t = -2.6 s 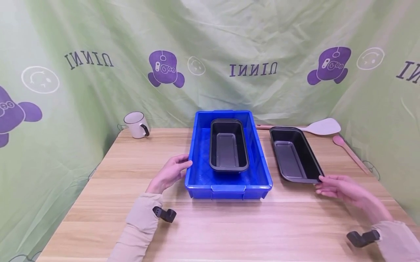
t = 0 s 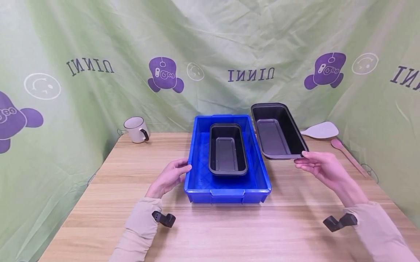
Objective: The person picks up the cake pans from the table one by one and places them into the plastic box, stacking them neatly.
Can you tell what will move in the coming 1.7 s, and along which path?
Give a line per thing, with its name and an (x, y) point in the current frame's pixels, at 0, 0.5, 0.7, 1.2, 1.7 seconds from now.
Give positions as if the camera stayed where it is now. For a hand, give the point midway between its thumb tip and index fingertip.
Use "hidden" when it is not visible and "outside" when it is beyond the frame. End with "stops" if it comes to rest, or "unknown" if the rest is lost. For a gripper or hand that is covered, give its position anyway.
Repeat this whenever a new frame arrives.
black loaf pan: (278, 131) (262, 130) (251, 131) (232, 138) hidden
right hand: (305, 157) (285, 153) (273, 153) (251, 156) unknown

